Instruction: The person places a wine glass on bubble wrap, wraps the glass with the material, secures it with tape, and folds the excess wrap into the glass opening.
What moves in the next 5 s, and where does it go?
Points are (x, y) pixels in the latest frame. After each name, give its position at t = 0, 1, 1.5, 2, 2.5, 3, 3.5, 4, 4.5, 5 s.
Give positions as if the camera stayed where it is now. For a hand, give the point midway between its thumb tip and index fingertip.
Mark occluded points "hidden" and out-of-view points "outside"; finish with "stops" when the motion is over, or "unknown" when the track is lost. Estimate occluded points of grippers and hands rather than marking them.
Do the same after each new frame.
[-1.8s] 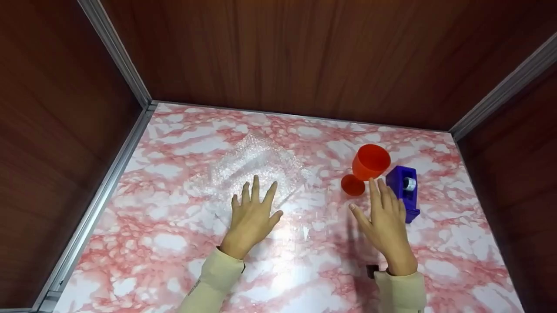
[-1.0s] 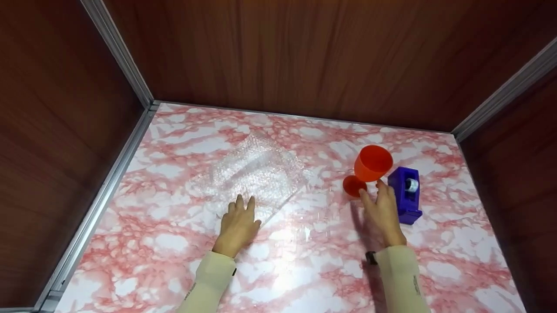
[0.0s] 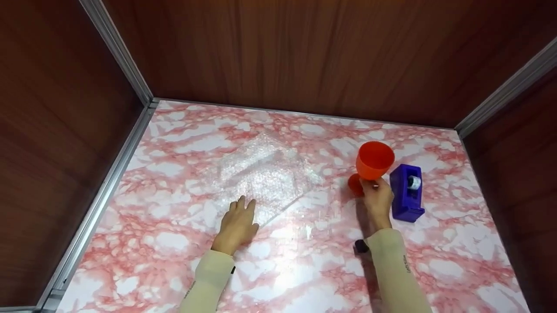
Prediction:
orange plastic wine glass: (372, 166) (394, 190) (390, 192) (353, 177) (299, 180) (277, 191) stops
clear bubble wrap sheet: (265, 180) (305, 194) (312, 199) stops
left hand: (261, 209) (282, 218) (289, 220) (276, 213) (262, 206) (261, 203) (267, 188) (274, 180) (280, 182) (282, 182)
right hand: (368, 175) (384, 200) (379, 205) (347, 196) (299, 200) (280, 209) (278, 210) (278, 210) (286, 195) (287, 189)

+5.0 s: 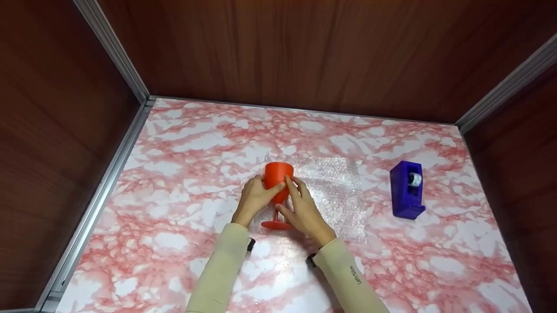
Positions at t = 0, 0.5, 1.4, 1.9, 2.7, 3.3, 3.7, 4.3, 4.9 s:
orange plastic wine glass: (278, 191) (280, 190) (283, 191) (287, 192) (288, 192) (291, 192) stops
left hand: (281, 180) (283, 179) (275, 177) (280, 175) (283, 174) (287, 175) (291, 174) (294, 174) (296, 174)
right hand: (286, 188) (289, 186) (298, 184) (301, 183) (301, 182) (303, 181) (305, 181) (306, 178) (299, 181)

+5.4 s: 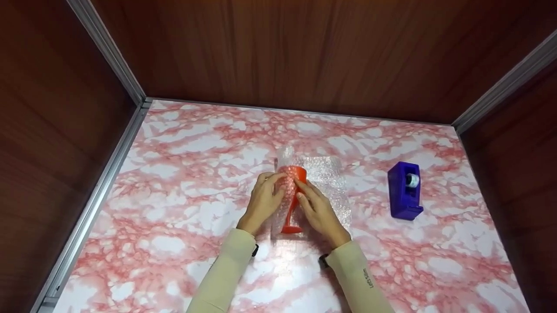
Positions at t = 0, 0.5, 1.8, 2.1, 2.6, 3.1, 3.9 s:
left hand: (289, 178) (291, 177) (301, 181) (301, 181) (301, 181) (299, 179) (293, 176)

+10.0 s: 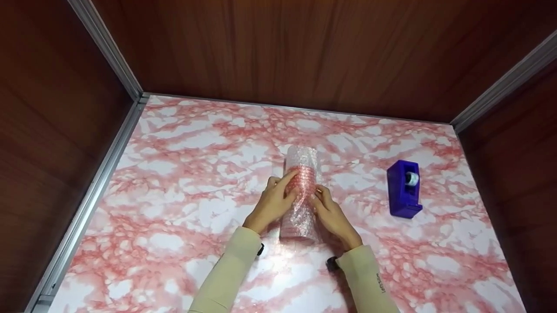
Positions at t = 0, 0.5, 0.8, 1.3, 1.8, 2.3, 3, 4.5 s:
left hand: (302, 177) (306, 178) (306, 177) (312, 177) (315, 177) (317, 178) (318, 177) (300, 182)
right hand: (316, 186) (319, 187) (321, 185) (323, 185) (325, 185) (329, 185) (335, 182) (331, 185)

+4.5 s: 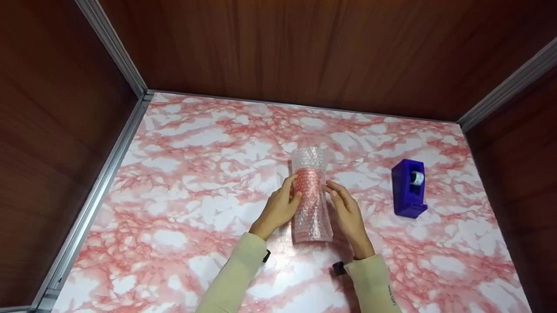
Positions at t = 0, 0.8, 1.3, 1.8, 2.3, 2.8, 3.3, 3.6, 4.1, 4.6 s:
orange plastic wine glass: (309, 195) (312, 204) stops
clear bubble wrap sheet: (311, 194) (312, 204) stops
left hand: (304, 180) (304, 193) (306, 191) (321, 195) stops
right hand: (334, 184) (324, 195) (321, 200) (322, 201) (322, 202) (338, 204) (378, 198) (411, 195) (425, 195) (426, 194)

